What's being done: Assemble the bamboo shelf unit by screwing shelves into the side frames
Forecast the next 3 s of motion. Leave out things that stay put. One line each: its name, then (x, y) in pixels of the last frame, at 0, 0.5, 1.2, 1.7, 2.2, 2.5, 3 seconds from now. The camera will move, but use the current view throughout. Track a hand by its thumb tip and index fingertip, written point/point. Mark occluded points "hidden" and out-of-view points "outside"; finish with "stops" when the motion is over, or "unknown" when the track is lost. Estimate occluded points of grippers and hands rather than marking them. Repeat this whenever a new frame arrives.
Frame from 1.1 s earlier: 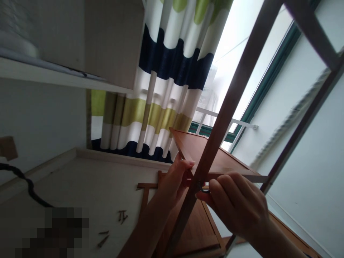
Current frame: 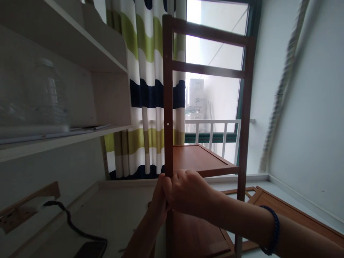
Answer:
partly assembled bamboo shelf unit: (202, 163) (201, 167) (204, 164) (210, 164) (218, 170) (220, 170) (222, 169)
left hand: (167, 173)/(165, 193) (169, 171)/(170, 198) (170, 179)/(168, 178) (172, 178)/(174, 174) (172, 172)/(176, 167) (172, 170)/(178, 169) (230, 208)/(221, 199)
right hand: (170, 185)/(172, 185) (219, 225)/(226, 234) (244, 175)/(233, 169) (249, 179)/(240, 175) (263, 200)/(254, 181) (270, 220)/(265, 186) (303, 229)/(289, 227)

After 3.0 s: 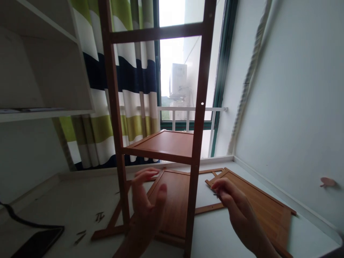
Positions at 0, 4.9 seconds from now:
partly assembled bamboo shelf unit: (162, 148) (162, 141)
left hand: (163, 182)/(155, 175) (183, 154)/(181, 158)

